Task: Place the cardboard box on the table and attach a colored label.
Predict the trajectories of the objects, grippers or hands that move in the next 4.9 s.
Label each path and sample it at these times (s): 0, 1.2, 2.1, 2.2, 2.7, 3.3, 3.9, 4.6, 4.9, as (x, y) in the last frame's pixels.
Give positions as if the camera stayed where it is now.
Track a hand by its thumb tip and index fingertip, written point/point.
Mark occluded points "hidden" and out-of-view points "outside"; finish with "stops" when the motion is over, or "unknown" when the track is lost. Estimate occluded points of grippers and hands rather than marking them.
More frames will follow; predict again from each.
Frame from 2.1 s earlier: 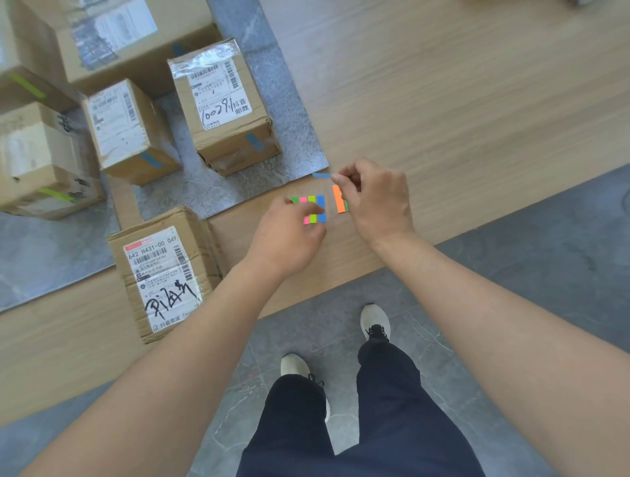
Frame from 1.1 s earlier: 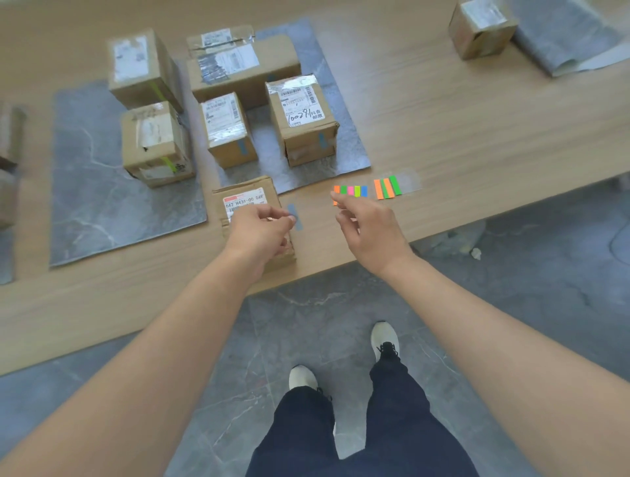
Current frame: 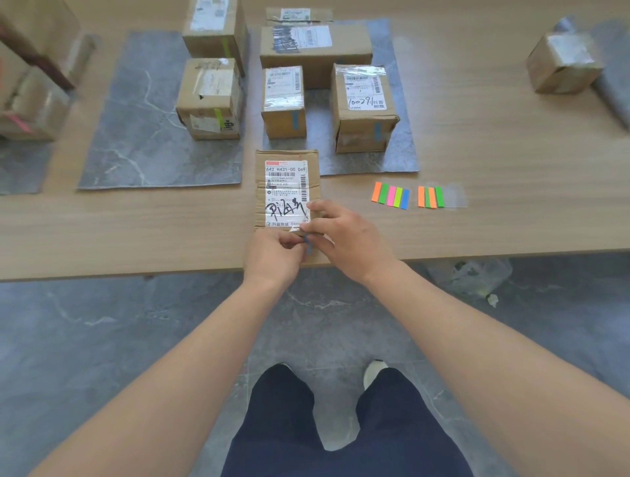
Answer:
cardboard box with red-marked shipping label and black handwriting: (287, 197) (274, 183) (308, 87) (306, 74) (289, 51) (285, 63) stops
blue sticky label: (304, 239) (330, 171) (330, 171) (330, 171) (330, 171) (330, 171) (330, 171) hidden hidden
left hand: (308, 245)/(315, 245) (209, 168)/(243, 179) (230, 44)/(266, 61) (234, 31)/(264, 45) (233, 12)/(253, 16) (238, 22)/(256, 32) outside unknown
right hand: (309, 237)/(304, 231) (309, 164)/(284, 181) (354, 54)/(319, 82) (349, 41)/(320, 74) (320, 12)/(305, 38) outside/(306, 50) outside unknown

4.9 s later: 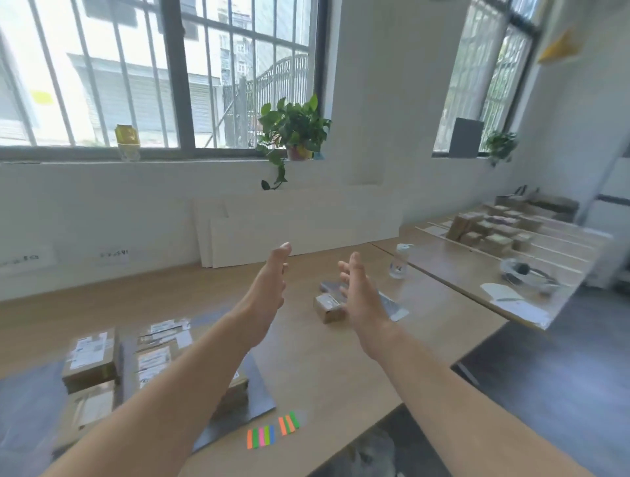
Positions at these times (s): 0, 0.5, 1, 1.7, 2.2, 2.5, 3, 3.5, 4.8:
small taped cardboard box with barcode label: (330, 307) (330, 307) (330, 307) (330, 307) (330, 307) (330, 307) (330, 312) (331, 287) (374, 237)
left hand: (287, 246)/(287, 247) (344, 233)/(340, 237) (329, 232)/(330, 235) (327, 248)/(325, 259) (323, 280)/(322, 287) (321, 292)/(321, 298) (319, 296)/(322, 306) (317, 273)/(325, 283) (351, 223)/(366, 231)
right hand: (354, 252)/(335, 262) (408, 242)/(385, 250) (375, 244)/(358, 251) (362, 263)/(350, 268) (357, 289)/(349, 292) (350, 296)/(348, 298) (347, 301)/(343, 302) (348, 280)/(344, 287) (402, 232)/(383, 243)

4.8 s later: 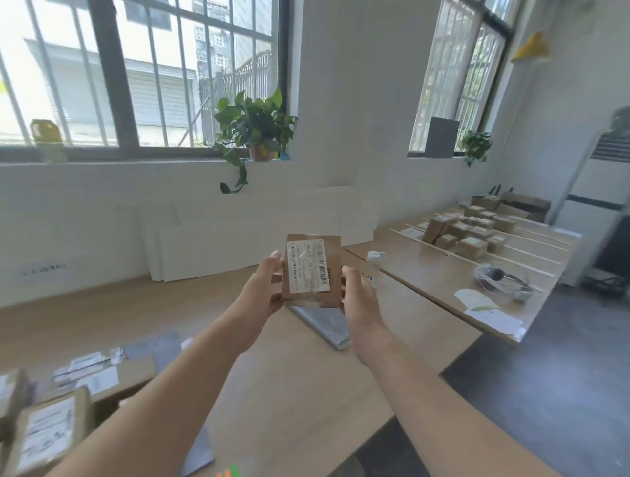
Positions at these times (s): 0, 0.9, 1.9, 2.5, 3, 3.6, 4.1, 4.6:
small taped cardboard box with barcode label: (313, 269) outside outside outside outside outside stops
left hand: (278, 257)/(299, 265) outside outside outside outside outside outside outside
right hand: (343, 268)/(322, 279) (30, 407)/outside outside outside outside outside outside outside

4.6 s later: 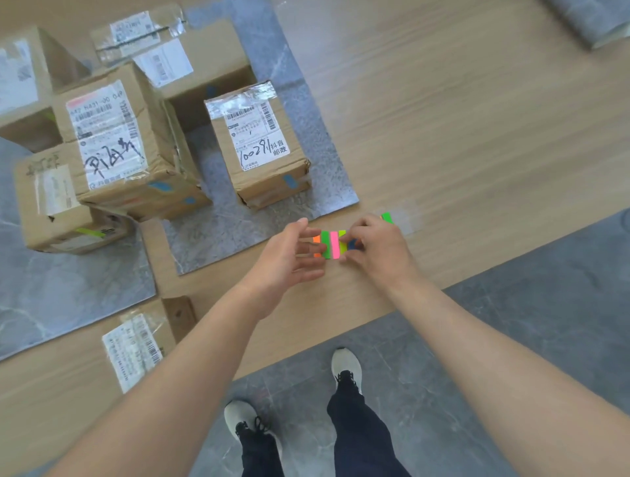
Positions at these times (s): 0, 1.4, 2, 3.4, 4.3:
yellow-green sticky label: (343, 241) (342, 239) (348, 221) (201, 332) (229, 333)
left hand: (304, 223)/(322, 236) (318, 280)/(336, 255) (321, 285)/(340, 253) (141, 416)/(139, 415) (174, 409)/(186, 407)
right hand: (340, 260)/(343, 242) (343, 243)/(342, 238) (363, 218)/(359, 211) (186, 376)/(167, 355) (182, 388)/(184, 391)

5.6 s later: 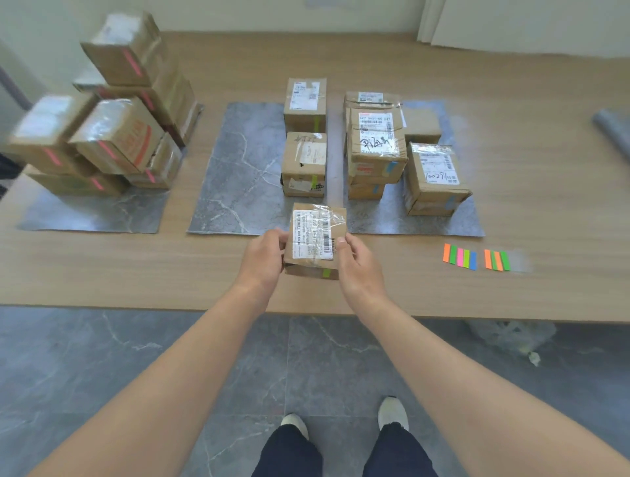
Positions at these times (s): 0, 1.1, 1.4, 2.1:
small taped cardboard box with barcode label: (315, 239) (254, 136) (240, 137) (248, 116)
left hand: (279, 234)/(303, 240) (211, 117)/(230, 122) (204, 123)/(219, 124) (223, 110)/(232, 109)
right hand: (341, 237)/(327, 237) (270, 125)/(260, 133) (249, 125)/(243, 133) (262, 110)/(253, 112)

